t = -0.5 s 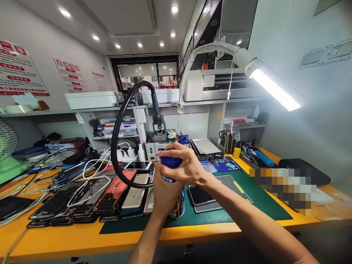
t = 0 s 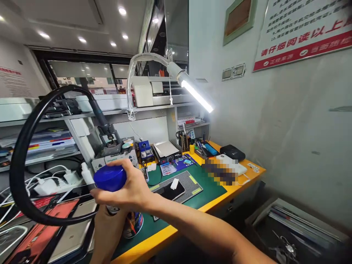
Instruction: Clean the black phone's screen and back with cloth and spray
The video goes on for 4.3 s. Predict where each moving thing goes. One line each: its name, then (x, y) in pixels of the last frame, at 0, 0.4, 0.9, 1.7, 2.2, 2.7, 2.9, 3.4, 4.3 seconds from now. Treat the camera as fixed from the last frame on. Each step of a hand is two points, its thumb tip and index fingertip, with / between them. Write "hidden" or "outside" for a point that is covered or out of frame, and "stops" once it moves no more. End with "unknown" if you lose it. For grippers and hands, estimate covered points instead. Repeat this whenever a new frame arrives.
blue spray can: (128, 219) (123, 208) (123, 209) (123, 202) (122, 202) (121, 203) (120, 203) (121, 204) (120, 200)
left hand: (130, 196)/(120, 192) (134, 209)/(127, 197) (132, 229)/(129, 203) (130, 223)/(128, 212) (128, 221)/(128, 212) (133, 222)/(128, 211) (134, 218)/(127, 212) (135, 222)/(127, 209) (132, 222)/(127, 210)
right hand: (89, 199)/(107, 165) (93, 200)/(101, 179) (117, 193)/(124, 191) (132, 221)/(129, 207) (132, 220)/(128, 210) (137, 221)/(132, 208) (142, 225)/(135, 213) (142, 227)/(137, 212) (128, 222)/(129, 201)

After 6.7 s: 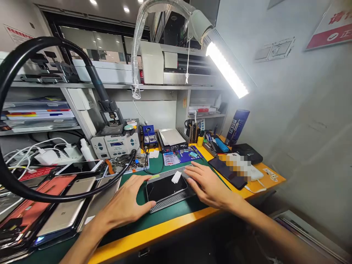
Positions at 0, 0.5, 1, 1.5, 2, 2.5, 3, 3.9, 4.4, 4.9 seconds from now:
small white cleaning cloth: (176, 177) (175, 179) (179, 180) (173, 174) (144, 182) (152, 194) (181, 183) (172, 175) (144, 181) (148, 196)
left hand: (153, 199)/(152, 177) (150, 203)/(148, 179) (149, 201)/(148, 179) (144, 201)/(146, 178) (133, 197)/(144, 177) stops
right hand: (191, 180)/(183, 173) (176, 191)/(173, 180) (179, 193)/(177, 180) (169, 196)/(170, 175) (143, 211)/(142, 186) (147, 229)/(148, 197) (180, 206)/(177, 185) (172, 192)/(170, 175) (142, 206)/(142, 183) (145, 231)/(143, 201)

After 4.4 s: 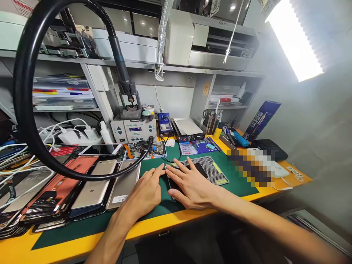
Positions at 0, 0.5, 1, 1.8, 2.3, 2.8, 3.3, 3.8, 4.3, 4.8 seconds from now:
small white cleaning cloth: (167, 169) (172, 184) (202, 176) (193, 162) (168, 170) (177, 183) (207, 176) (199, 164) (166, 170) (173, 184)
right hand: (169, 194)/(165, 170) (175, 218)/(168, 189) (205, 199)/(198, 178) (195, 183)/(189, 164) (169, 199)/(162, 173) (177, 218)/(170, 187) (211, 197)/(203, 177) (201, 179)/(195, 164) (167, 194)/(163, 173) (172, 217)/(168, 187)

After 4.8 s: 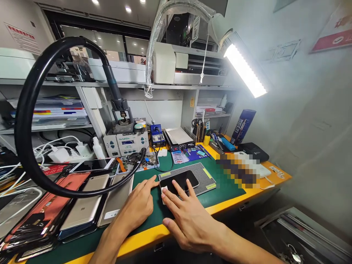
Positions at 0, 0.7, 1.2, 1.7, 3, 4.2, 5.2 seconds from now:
small white cleaning cloth: (164, 192) (195, 179) (182, 172) (159, 180) (191, 171) (187, 172) (172, 183)
right hand: (164, 224)/(160, 196) (199, 196)/(192, 180) (183, 189)/(179, 174) (159, 205)/(155, 185) (193, 186)/(189, 172) (189, 187)/(183, 174) (176, 204)/(169, 186)

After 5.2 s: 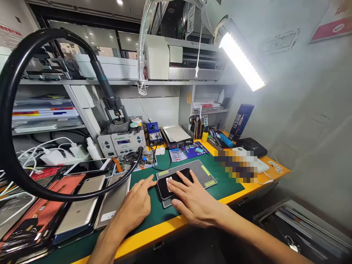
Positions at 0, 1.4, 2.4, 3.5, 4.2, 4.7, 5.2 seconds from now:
small white cleaning cloth: (169, 182) (176, 186) (172, 175) (187, 182) (180, 171) (156, 182) (166, 191)
right hand: (173, 203)/(166, 185) (179, 210)/(171, 189) (175, 191)/(170, 177) (192, 202)/(183, 184) (182, 185)/(176, 172) (158, 202)/(153, 184) (169, 218)/(162, 195)

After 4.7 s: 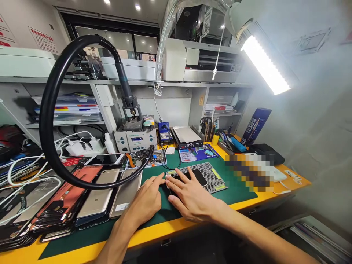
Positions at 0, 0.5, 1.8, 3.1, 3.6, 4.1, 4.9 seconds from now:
small white cleaning cloth: (168, 180) (177, 190) (167, 176) (206, 181) (199, 171) (172, 176) (183, 188)
left hand: (157, 190)/(164, 174) (157, 190)/(164, 173) (168, 194)/(165, 173) unknown
right hand: (170, 199)/(164, 182) (180, 216)/(173, 193) (170, 193)/(164, 178) (205, 195)/(199, 182) (202, 183)/(194, 170) (174, 192)/(167, 176) (184, 211)/(177, 190)

